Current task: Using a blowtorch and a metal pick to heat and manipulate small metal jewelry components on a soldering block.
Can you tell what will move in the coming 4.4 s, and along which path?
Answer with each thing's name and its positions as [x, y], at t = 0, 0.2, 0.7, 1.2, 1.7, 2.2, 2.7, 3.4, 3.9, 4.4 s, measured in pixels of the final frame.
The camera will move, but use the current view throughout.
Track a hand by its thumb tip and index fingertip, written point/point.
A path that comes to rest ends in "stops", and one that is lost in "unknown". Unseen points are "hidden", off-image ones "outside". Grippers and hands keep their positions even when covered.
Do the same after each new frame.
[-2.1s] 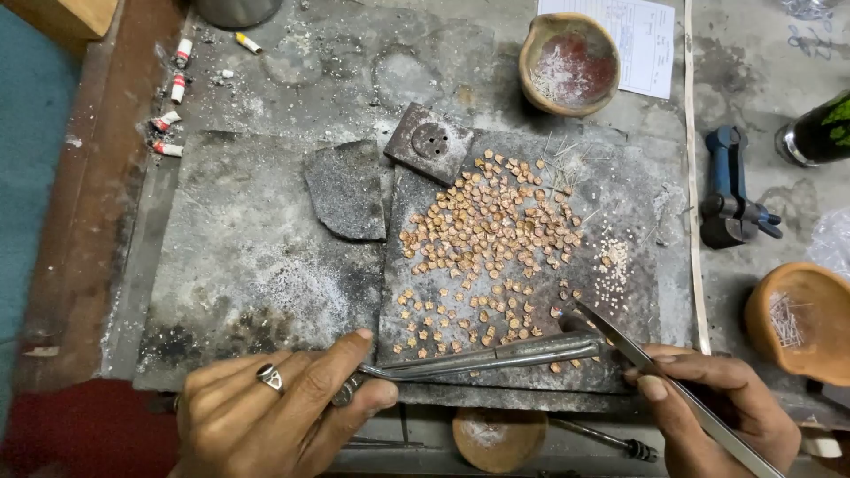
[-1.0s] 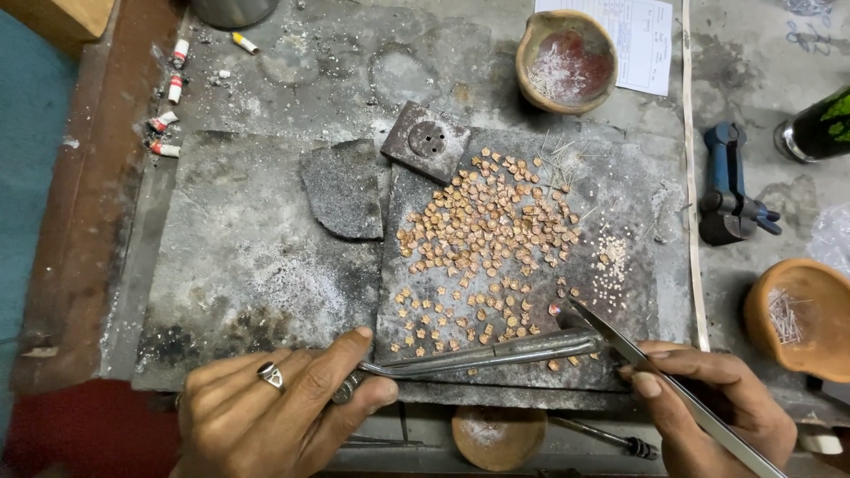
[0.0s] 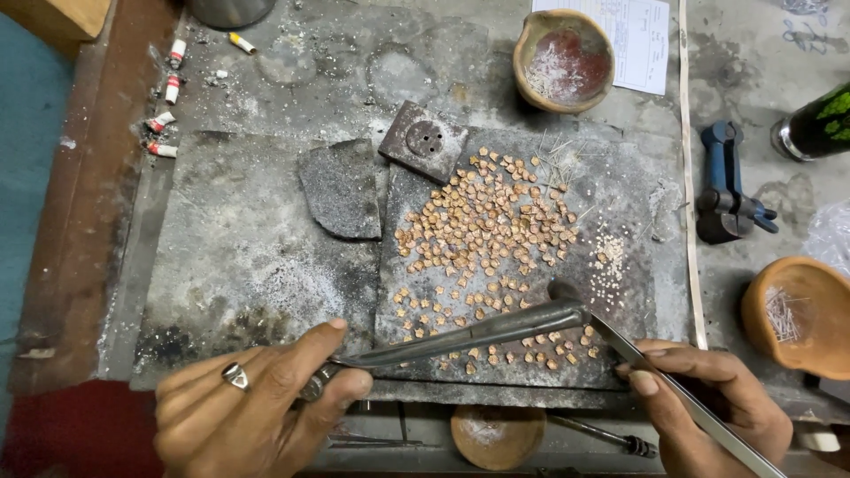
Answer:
metal blowtorch: [449, 341] [427, 326] [432, 328] [441, 341] [439, 344] [422, 359] [432, 369] [430, 365] [446, 368] [445, 363]
long metal tweezers: [677, 392] [674, 387] [744, 399] [773, 221] [763, 278] [661, 400] [656, 413] [650, 404] [649, 392] [647, 391]
left hand: [358, 375]/[335, 325] [325, 367]/[302, 322] [329, 367]/[306, 320] [342, 379]/[318, 329] [337, 381]/[311, 326] [329, 385]/[302, 338] [345, 392]/[318, 345] [344, 393]/[319, 341] [361, 395]/[335, 344] [364, 389]/[337, 340]
right hand: [637, 367]/[650, 363] [642, 370]/[654, 366] [716, 409]/[731, 377] [753, 205]/[786, 232] [781, 285]/[777, 305] [629, 382]/[652, 390] [613, 390]/[635, 394] [617, 388]/[639, 390] [631, 383]/[648, 392] [627, 383]/[643, 390]

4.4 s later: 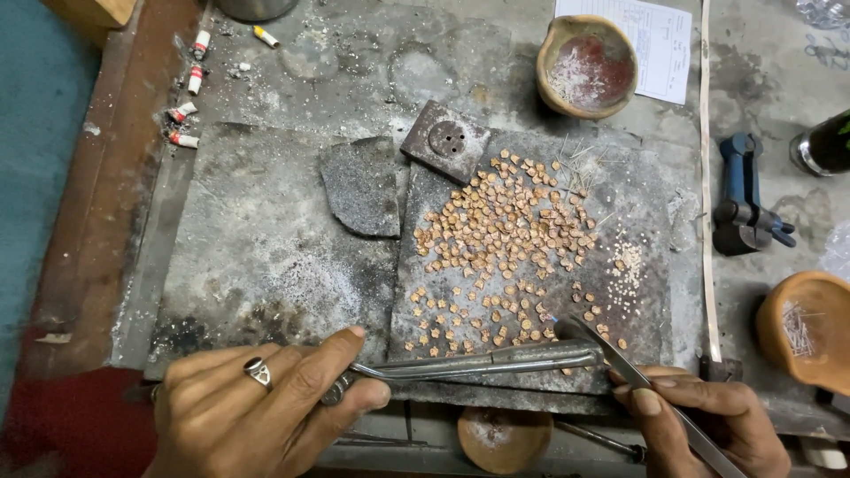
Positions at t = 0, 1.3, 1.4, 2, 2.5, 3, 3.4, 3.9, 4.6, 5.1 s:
metal blowtorch: [465, 364] [468, 363] [468, 362] [435, 338] [438, 341] [467, 359] [466, 362] [449, 337] [455, 341] [458, 341]
long metal tweezers: [661, 400] [660, 400] [661, 401] [673, 410] [686, 448] [735, 407] [733, 405] [685, 400] [748, 208] [752, 214]
left hand: [383, 386]/[358, 336] [385, 386]/[360, 337] [389, 384]/[360, 335] [321, 374]/[298, 321] [320, 380]/[291, 322] [357, 388]/[333, 329] [357, 392]/[333, 331] [331, 369]/[311, 319] [344, 379]/[321, 321] [343, 376]/[324, 322]
right hand: [641, 391]/[657, 398] [638, 385]/[654, 395] [636, 385]/[654, 396] [645, 388]/[660, 394] [678, 460]/[693, 453] [694, 394]/[713, 381] [684, 383]/[699, 370] [650, 400]/[665, 379] [692, 212]/[699, 191] [685, 214]/[690, 200]

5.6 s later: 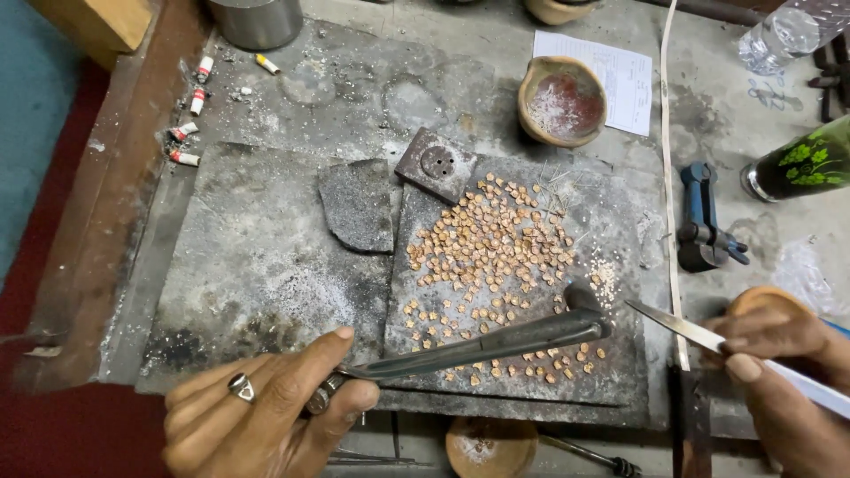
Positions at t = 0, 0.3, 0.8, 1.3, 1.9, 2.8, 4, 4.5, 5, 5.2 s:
metal blowtorch: [467, 351] [505, 368] [510, 375] [501, 372] [523, 375] [521, 368] [503, 362] [461, 364] [478, 371] [477, 368]
long metal tweezers: [744, 356] [721, 408] [735, 409] [736, 402] [695, 399] [691, 397] [696, 405] [672, 393] [662, 389] [658, 388]
left hand: [366, 382]/[341, 333] [416, 395]/[391, 343] [427, 397]/[401, 349] [418, 397]/[389, 345] [441, 396]/[414, 351] [445, 392]/[420, 348] [424, 394]/[399, 344] [371, 391]/[349, 343] [395, 392]/[369, 350] [395, 390]/[370, 348]
right hand: [739, 361]/[738, 353] [700, 404]/[714, 393] [697, 383]/[700, 383] [670, 364]/[680, 369] [682, 391]/[692, 393] [676, 388]/[688, 391] [680, 392]/[692, 393] [643, 370]/[652, 371] [639, 376]/[649, 377] [635, 376]/[648, 375]

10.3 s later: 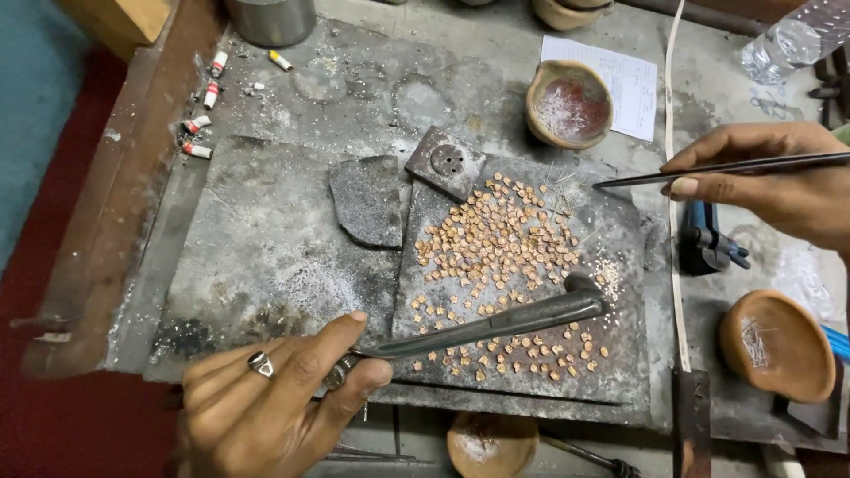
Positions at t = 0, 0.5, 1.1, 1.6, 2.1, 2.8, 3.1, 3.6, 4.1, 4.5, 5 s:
metal blowtorch: [470, 332] [510, 363] [540, 367] [540, 370] [536, 370] [547, 380] [552, 384] [553, 384] [552, 387] [554, 388] [548, 381]
long metal tweezers: [728, 169] [746, 395] [716, 406] [710, 407] [710, 409] [709, 409] [710, 410] [710, 411] [714, 415] stops
left hand: [385, 364]/[359, 322] [424, 390]/[398, 336] [468, 389]/[439, 345] [466, 387]/[438, 345] [462, 388]/[436, 346] [467, 395]/[441, 346] [478, 398]/[451, 352] [474, 402]/[450, 349] [473, 402]/[450, 352] [475, 403]/[453, 351] [467, 398]/[444, 352]
right hand: [678, 195]/[666, 177] [715, 384]/[726, 374] [680, 377]/[696, 376] [679, 389]/[693, 384] [677, 387]/[691, 386] [684, 393]/[700, 392] [684, 396]/[700, 393] [685, 399]/[702, 396] [687, 403]/[704, 400] [688, 405]/[707, 403] [693, 399]/[711, 398]

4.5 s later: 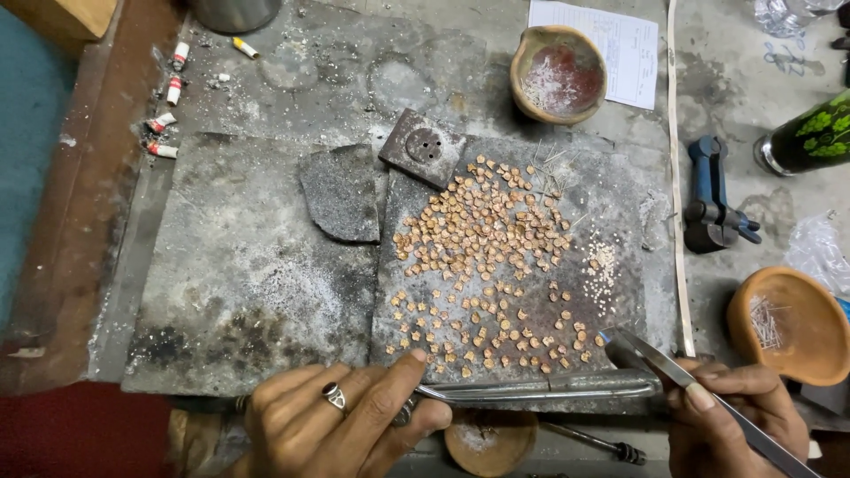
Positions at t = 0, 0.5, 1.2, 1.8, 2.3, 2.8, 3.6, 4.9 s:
metal blowtorch: [531, 390] [523, 384] [530, 383] [482, 355] [478, 355] [481, 357] [486, 358] [484, 382]
long metal tweezers: [719, 404] [721, 401] [714, 393] [718, 386] [689, 397] [686, 410] [763, 368] [689, 400]
left hand: [449, 408]/[424, 354] [438, 405]/[414, 356] [445, 401]/[421, 353] [381, 387]/[358, 335] [381, 389]/[357, 336] [390, 388]/[363, 334] [392, 386]/[369, 335] [384, 402]/[362, 344]
right hand: [689, 393]/[709, 390] [694, 386]/[713, 384] [685, 372]/[700, 375] [692, 362]/[709, 362] [647, 374]/[670, 363] [627, 365]/[641, 353] [701, 332]/[710, 327] [682, 402]/[713, 397]

